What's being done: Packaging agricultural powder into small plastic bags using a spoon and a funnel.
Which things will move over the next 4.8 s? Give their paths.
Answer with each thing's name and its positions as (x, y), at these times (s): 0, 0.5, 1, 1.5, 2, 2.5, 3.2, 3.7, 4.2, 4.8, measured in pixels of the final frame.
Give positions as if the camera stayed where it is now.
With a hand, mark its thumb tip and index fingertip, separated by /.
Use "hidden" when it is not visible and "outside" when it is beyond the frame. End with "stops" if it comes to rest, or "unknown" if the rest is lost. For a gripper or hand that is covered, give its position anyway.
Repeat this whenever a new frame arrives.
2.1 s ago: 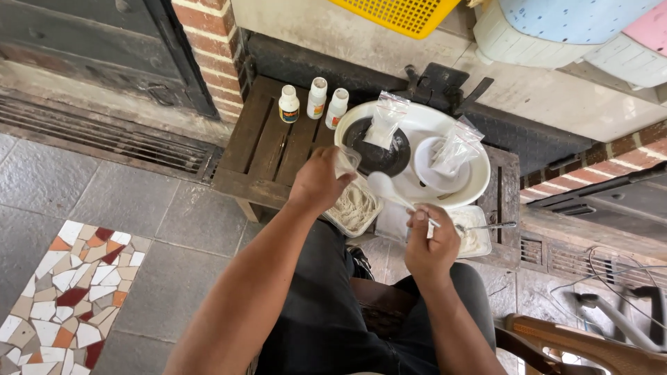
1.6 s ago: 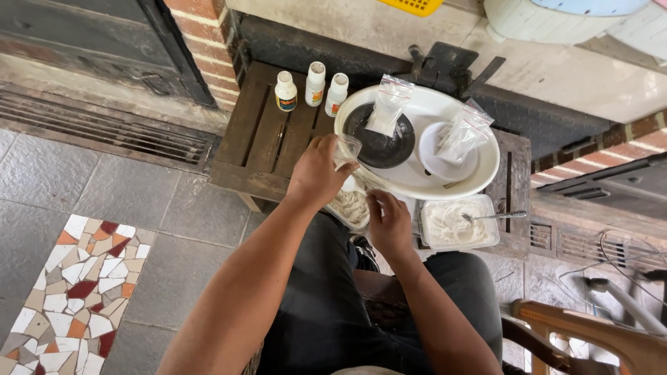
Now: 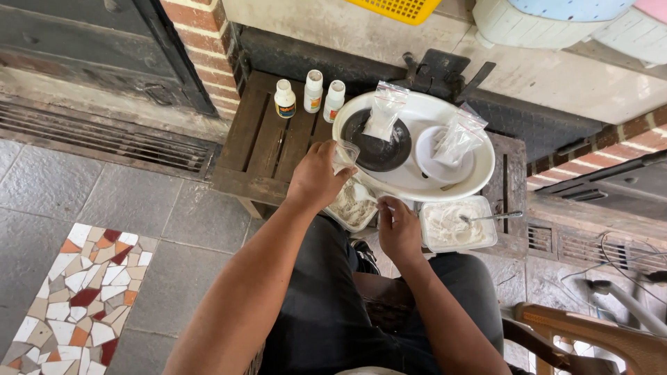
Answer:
white plastic spoon: (370, 198) (372, 197) (386, 198) (385, 167) (390, 199) (352, 192) (362, 193) (367, 197) (370, 195) (402, 192)
left hand: (347, 170)/(331, 144) (347, 169)/(331, 144) (346, 170)/(331, 145) (354, 179)/(344, 152) (347, 161)/(327, 137) (346, 161)/(325, 136) (345, 163)/(327, 137) (348, 167)/(330, 140) stops
right hand: (383, 205)/(380, 201) (389, 202)/(385, 199) (414, 205)/(404, 202) (412, 175)/(406, 171) (419, 211)/(410, 207) (358, 197)/(356, 191) (377, 201)/(373, 197) (379, 206)/(376, 201) (386, 203)/(382, 199) (438, 198)/(429, 197)

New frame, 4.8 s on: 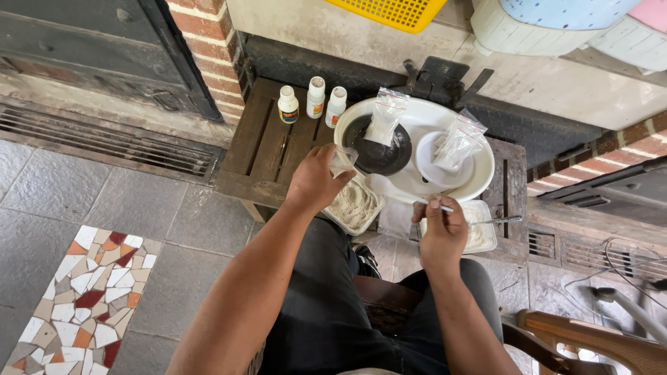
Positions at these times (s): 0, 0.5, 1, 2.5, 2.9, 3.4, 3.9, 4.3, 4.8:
small clear plastic bag: (344, 159) (355, 171) (337, 148) (340, 149) (343, 151) (343, 151) (334, 142) (337, 145) (338, 147)
white plastic spoon: (401, 195) (375, 180) (355, 199) (350, 204) (351, 207) (365, 205) hidden hidden hidden
left hand: (346, 172)/(332, 146) (357, 186)/(348, 156) (346, 163)/(325, 137) (348, 163)/(327, 138) (350, 166)/(330, 138) (348, 166)/(329, 138) (343, 158)/(321, 130) (345, 160)/(324, 132) (347, 164)/(326, 136)
right hand: (436, 201)/(428, 200) (386, 189)/(384, 185) (369, 206)/(365, 203) (361, 209)/(359, 207) (364, 215)/(360, 214) (372, 214)/(367, 211) (353, 197)/(349, 203) (348, 199)/(345, 205) (346, 198)/(344, 202)

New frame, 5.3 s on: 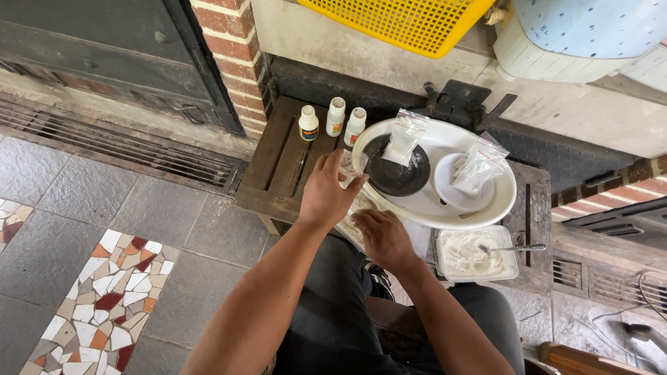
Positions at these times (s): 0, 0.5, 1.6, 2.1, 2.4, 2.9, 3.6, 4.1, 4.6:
small clear plastic bag: (352, 165) (354, 165) (358, 168) (361, 173) stops
white plastic spoon: hidden hidden hidden (367, 226) (369, 226) (375, 228) (373, 229) (386, 223) (379, 219)
right hand: (354, 222)/(354, 224) (364, 213)/(363, 213) (368, 226)/(366, 223) (368, 230)/(364, 228) (374, 230)/(371, 227) (382, 233)/(378, 230) (386, 233)/(383, 231) (397, 234)/(394, 231) (386, 225)/(385, 223)

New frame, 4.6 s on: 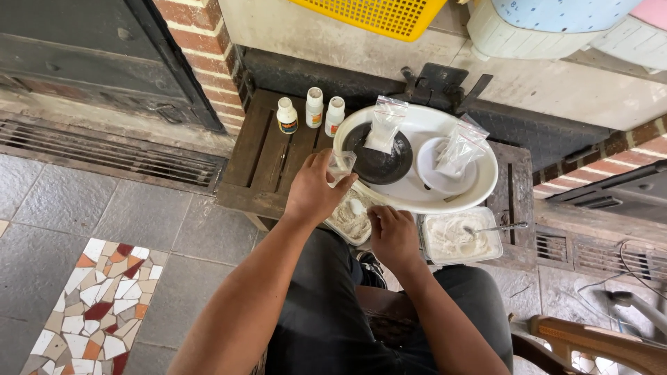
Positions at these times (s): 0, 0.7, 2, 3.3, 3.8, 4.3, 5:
small clear plastic bag: (342, 165) (341, 166) (344, 169) (354, 178) (347, 172) stops
white plastic spoon: (363, 209) (368, 207) (369, 210) (371, 189) (378, 212) (373, 211) (388, 212)
left hand: (350, 178)/(328, 152) (350, 180)/(328, 154) (350, 182)/(332, 155) (358, 194)/(344, 164) (352, 185)/(334, 159) stops
right hand: (371, 214)/(370, 212) (378, 212)/(376, 212) (389, 211)/(381, 211) (389, 200)/(383, 195) (394, 220)/(388, 220) (388, 217)/(384, 215) (409, 215)/(397, 216)

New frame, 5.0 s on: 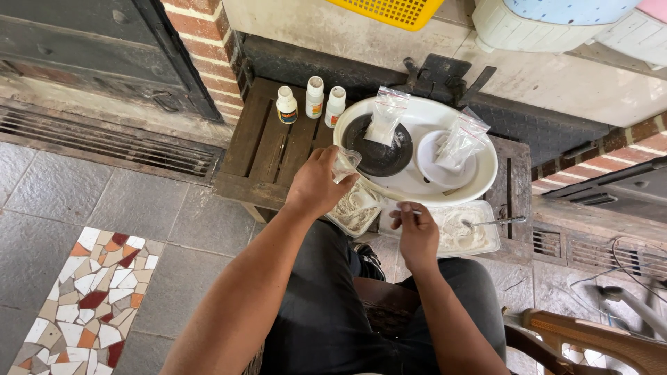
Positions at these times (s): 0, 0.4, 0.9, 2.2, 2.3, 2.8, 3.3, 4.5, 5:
small clear plastic bag: (346, 162) (348, 166) (347, 170) (370, 168) (379, 167) (373, 171) (356, 166) (342, 155) (342, 156)
white plastic spoon: (388, 203) (400, 181) (388, 181) (361, 209) (361, 209) (361, 209) hidden (365, 198) (355, 199)
left hand: (352, 176)/(334, 148) (354, 181)/(338, 151) (353, 183)/(340, 153) (371, 198)/(339, 148) (374, 201)/(343, 149) (353, 180)/(345, 152) (367, 188)/(353, 164) (353, 165)/(335, 147) (353, 166)/(334, 145)
right hand: (408, 206)/(396, 207) (443, 186)/(428, 187) (414, 196)/(405, 194) (384, 169)/(384, 170) (392, 166)/(395, 166) (387, 174)/(388, 178) (362, 176)/(364, 178) (375, 204)/(373, 200) (368, 200)/(366, 198)

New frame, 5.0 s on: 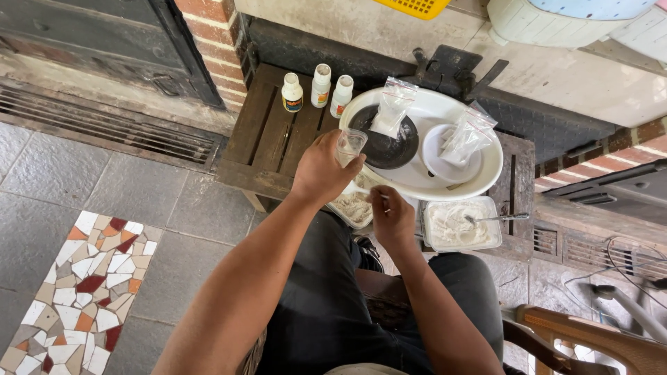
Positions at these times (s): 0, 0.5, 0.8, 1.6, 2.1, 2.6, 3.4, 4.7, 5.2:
small clear plastic bag: (350, 146) (351, 148) (352, 148) (353, 150) (352, 150) (357, 159) (350, 147) stops
white plastic spoon: (362, 191) (366, 196) (373, 193) (370, 195) (403, 198) (399, 163) (365, 189) (365, 198) (366, 189)
left hand: (361, 157)/(342, 135) (361, 159)/(344, 138) (360, 159)/(344, 138) (360, 161)/(344, 141) (359, 162)/(344, 140) (366, 175)/(352, 145) (358, 160)/(340, 133) stops
right hand: (374, 192)/(371, 189) (379, 198)/(374, 199) (388, 200)/(385, 197) (387, 201)/(383, 199) (440, 201)/(428, 202) (427, 166)/(423, 166) (378, 192)/(377, 191) (379, 203)/(376, 200) (376, 194)/(376, 190)

